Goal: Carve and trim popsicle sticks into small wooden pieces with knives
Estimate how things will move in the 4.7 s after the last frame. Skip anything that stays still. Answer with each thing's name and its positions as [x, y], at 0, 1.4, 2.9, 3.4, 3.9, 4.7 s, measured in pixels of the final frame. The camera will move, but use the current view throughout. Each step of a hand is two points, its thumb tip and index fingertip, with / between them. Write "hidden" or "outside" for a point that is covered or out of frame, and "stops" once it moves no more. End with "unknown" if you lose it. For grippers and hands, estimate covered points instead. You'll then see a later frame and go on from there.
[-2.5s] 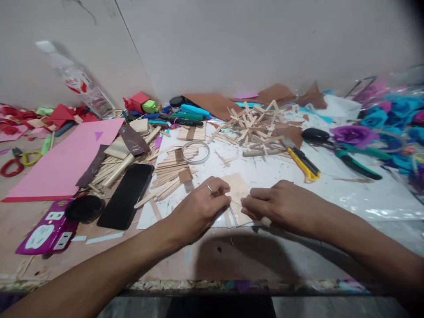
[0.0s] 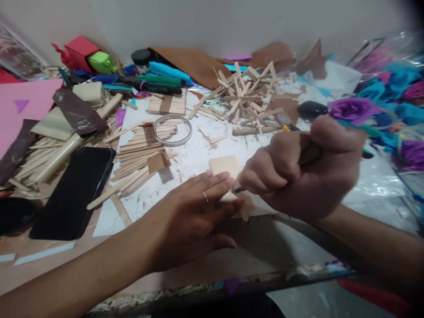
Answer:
wooden-handled carving knife: [305, 157] [310, 175] [305, 162] [288, 164] [362, 161] [307, 174]
left hand: [238, 245]/[244, 202] [235, 248]/[242, 207] [238, 247]/[245, 208] [238, 245]/[242, 209] stops

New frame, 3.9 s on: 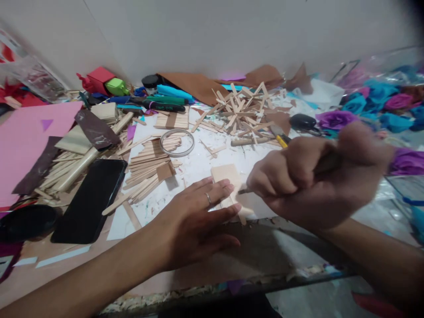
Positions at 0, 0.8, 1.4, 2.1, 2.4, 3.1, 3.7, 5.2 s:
wooden-handled carving knife: [318, 166] [283, 176] [273, 173] [287, 177] [284, 183] [322, 176] [301, 173] hidden
left hand: [234, 244]/[238, 211] [239, 246]/[239, 214] [239, 246]/[241, 212] [238, 245]/[237, 213] [238, 246]/[238, 216] [234, 246]/[239, 214] [237, 252]/[234, 220] [237, 233]/[233, 226]
right hand: [336, 94]/[310, 184] [281, 144]/[292, 192] [269, 147]/[281, 190] [294, 139]/[291, 193] [291, 156]/[291, 198] [338, 140]/[316, 193] [349, 114]/[297, 190] [305, 176]/[304, 191]

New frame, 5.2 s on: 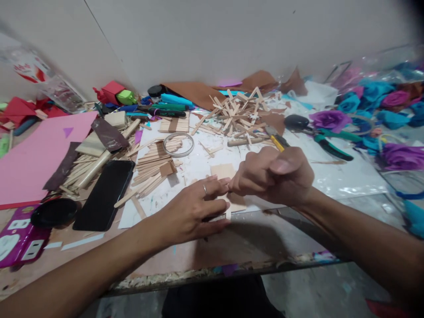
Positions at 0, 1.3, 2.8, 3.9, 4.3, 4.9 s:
wooden-handled carving knife: hidden [282, 168] hidden [246, 154] stops
wooden popsicle stick: [228, 208] [229, 205] [217, 197] [223, 187] stops
left hand: [229, 221]/[227, 217] [227, 223]/[233, 207] [215, 185]/[216, 183] [221, 192]/[216, 205] [220, 191]/[219, 200] [214, 189]/[214, 201]
right hand: [270, 165]/[279, 180] [301, 128]/[296, 172] [231, 167]/[230, 163] [221, 190]/[226, 193] [221, 190]/[225, 187] [214, 189]/[222, 189]

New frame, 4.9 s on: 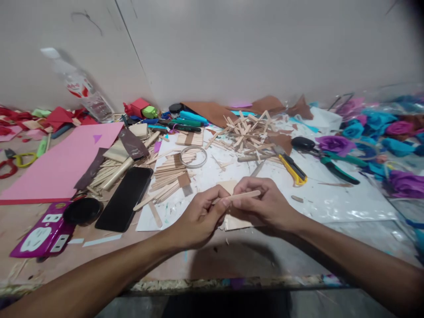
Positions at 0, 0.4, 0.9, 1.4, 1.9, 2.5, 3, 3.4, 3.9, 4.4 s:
right hand: [230, 200]/[236, 200] [231, 197]/[235, 200] [229, 200]/[236, 202] [228, 199]/[234, 202] [227, 199]/[235, 200] [228, 198]/[234, 200] [229, 198]/[234, 196] [229, 197]/[235, 197] [229, 199]/[233, 200] [240, 193]/[239, 197]

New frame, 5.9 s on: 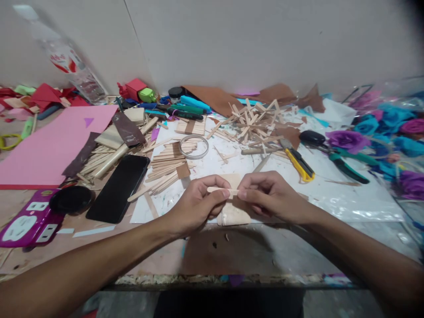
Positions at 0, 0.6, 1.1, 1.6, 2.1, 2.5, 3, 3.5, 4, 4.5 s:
wooden popsicle stick: [231, 192] [232, 191] [234, 190] [243, 189] [241, 188] [244, 189] [235, 196] [228, 184] stops
left hand: [233, 189]/[229, 193] [234, 189]/[231, 193] [236, 188]/[231, 193] [235, 187]/[229, 199] [240, 191]/[236, 203] [242, 194]/[235, 204] [237, 197]/[231, 205] [232, 185]/[222, 169] [233, 183]/[225, 191] [232, 181]/[225, 190]
right hand: [236, 194]/[243, 204] [238, 197]/[240, 196] [239, 194]/[241, 192] [240, 197]/[243, 192] [238, 193]/[241, 196] [244, 191]/[246, 195] [245, 198]/[245, 202] [234, 195]/[233, 189] [232, 201]/[228, 180] [231, 199]/[220, 176]

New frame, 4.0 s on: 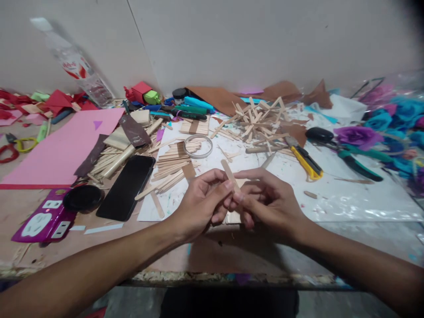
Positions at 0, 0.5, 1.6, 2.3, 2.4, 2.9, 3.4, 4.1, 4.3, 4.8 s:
wooden popsicle stick: [233, 180] [232, 180] [232, 183] [231, 187] [231, 186] [233, 186] [233, 189] [235, 187] [236, 188] [250, 191]
left hand: [237, 180]/[230, 189] [237, 178]/[230, 188] [232, 174]/[226, 194] [233, 177]/[230, 202] [233, 177]/[228, 203] [236, 180]/[230, 203] [235, 177]/[230, 197] [235, 183]/[230, 192] [237, 185]/[231, 194] [241, 187]/[235, 198]
right hand: [236, 198]/[232, 178] [235, 196]/[224, 174] [240, 193]/[232, 184] [241, 192]/[235, 193] [241, 193]/[234, 192] [241, 193]/[237, 195] [242, 197]/[239, 197] [241, 189]/[244, 192] [244, 191]/[244, 192] [247, 200]/[246, 194]

